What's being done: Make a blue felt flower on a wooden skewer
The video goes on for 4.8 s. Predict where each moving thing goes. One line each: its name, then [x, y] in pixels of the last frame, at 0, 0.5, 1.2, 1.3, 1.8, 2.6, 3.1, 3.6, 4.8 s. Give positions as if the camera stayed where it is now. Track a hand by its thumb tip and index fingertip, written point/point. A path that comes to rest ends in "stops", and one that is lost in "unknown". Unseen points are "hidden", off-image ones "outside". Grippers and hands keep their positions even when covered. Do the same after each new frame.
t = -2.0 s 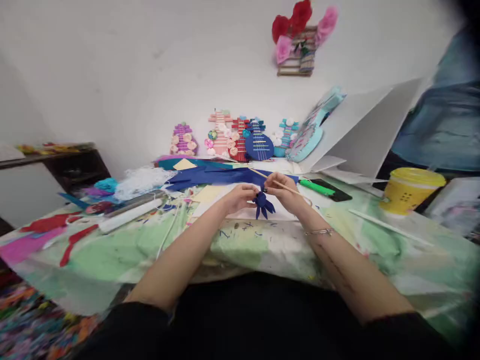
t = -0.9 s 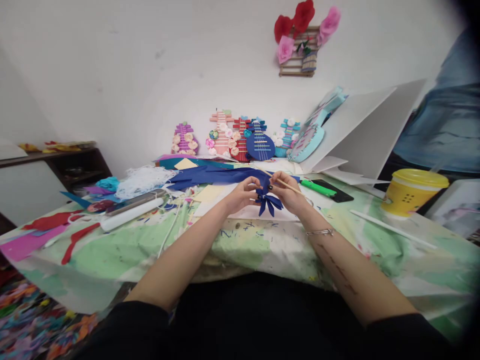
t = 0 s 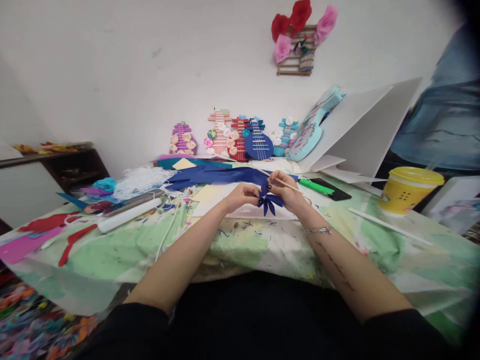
wooden skewer: [287, 185] [281, 184] [280, 184] [280, 184] [281, 185] [284, 185] [282, 186] [283, 189] [277, 182]
left hand: [263, 204]/[258, 201] [261, 197]/[259, 188] [264, 193]/[259, 188] [264, 192]/[258, 188] [264, 193]/[257, 190] [264, 193]/[258, 189] [264, 193]/[258, 186] [264, 193]/[258, 187] [265, 195]/[259, 190]

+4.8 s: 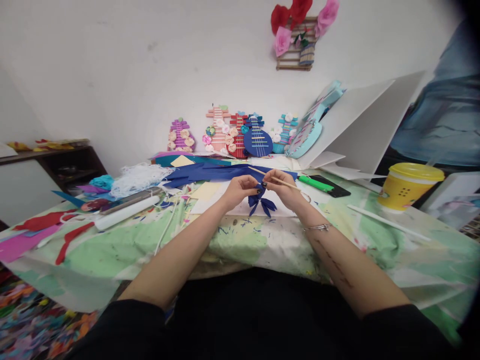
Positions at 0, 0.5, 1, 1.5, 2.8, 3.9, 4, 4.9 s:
blue felt flower: [260, 199] [264, 200] [258, 196] [263, 193] [262, 194] [259, 198] [257, 198] [248, 197]
wooden skewer: [276, 179] [282, 181] [279, 180] [278, 180] [281, 184] [281, 188] [278, 187] [265, 183]
left hand: [264, 192]/[257, 187] [264, 195]/[259, 190] [260, 185]/[253, 182] [261, 189]/[257, 181] [261, 192]/[256, 183] [261, 190]/[256, 184] [261, 188]/[256, 184] [253, 182]/[252, 179]

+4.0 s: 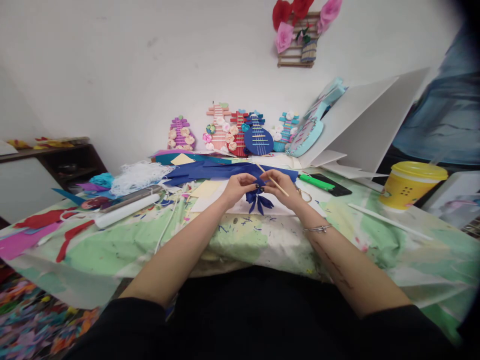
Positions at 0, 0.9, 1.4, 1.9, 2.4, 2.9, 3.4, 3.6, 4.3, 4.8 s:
blue felt flower: [258, 197] [249, 195] [248, 195] [249, 195] [255, 195] stops
wooden skewer: [278, 186] [265, 181] [268, 183] [269, 182] [269, 182] [268, 182] [268, 182] [268, 183] [269, 182] [278, 181]
left hand: [262, 186]/[257, 182] [253, 181]/[253, 177] [253, 178]/[254, 178] [257, 181]/[254, 179] stops
right hand: [262, 189]/[263, 179] [269, 183]/[263, 180] [271, 183]/[263, 182] [269, 182]/[264, 183] [262, 179]/[270, 188] [263, 178]/[270, 188] [263, 177]/[270, 188] [263, 178]/[270, 188] [262, 178]/[269, 187] [265, 181]/[267, 185]

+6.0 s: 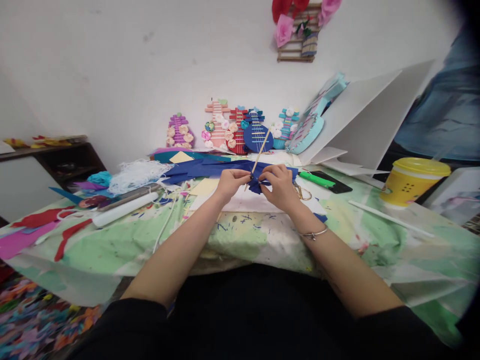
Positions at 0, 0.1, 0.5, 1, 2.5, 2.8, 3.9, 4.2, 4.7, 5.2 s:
blue felt flower: [257, 184] [256, 184] [257, 184] [257, 187] [258, 184] [261, 187] [259, 196] [262, 192] [264, 188] [261, 188]
wooden skewer: [258, 158] [258, 158] [257, 158] [260, 158] [251, 156] [260, 159] [286, 172] [291, 170] stops
left hand: [256, 178]/[252, 174] [256, 177]/[252, 175] [255, 175]/[253, 175] [253, 182]/[253, 178] [256, 183]/[250, 179] [259, 186]/[256, 181] [260, 193]/[255, 185] [259, 180]/[257, 179] [258, 179]/[256, 176] [256, 178]/[255, 175]

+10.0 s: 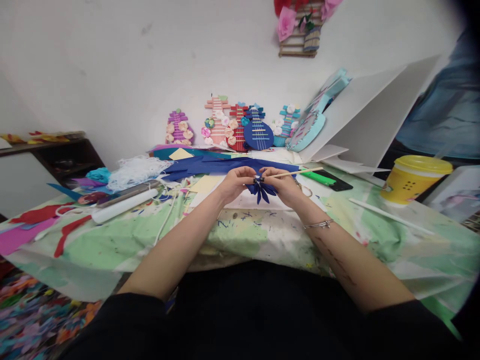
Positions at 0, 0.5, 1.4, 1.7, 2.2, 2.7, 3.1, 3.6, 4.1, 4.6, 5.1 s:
wooden skewer: [292, 172] [292, 173] [292, 173] [292, 173] [292, 173] [292, 173] [292, 173] [292, 173] [290, 169] [286, 165] [282, 166]
right hand: [261, 180]/[264, 180] [260, 180]/[263, 181] [261, 181]/[263, 180] [261, 181]/[263, 180] [261, 181]/[263, 181] [261, 181]/[264, 181] [261, 182]/[263, 181] [261, 181]/[263, 181] [263, 173]/[264, 174] [276, 163]/[279, 166] [271, 166]/[273, 168]

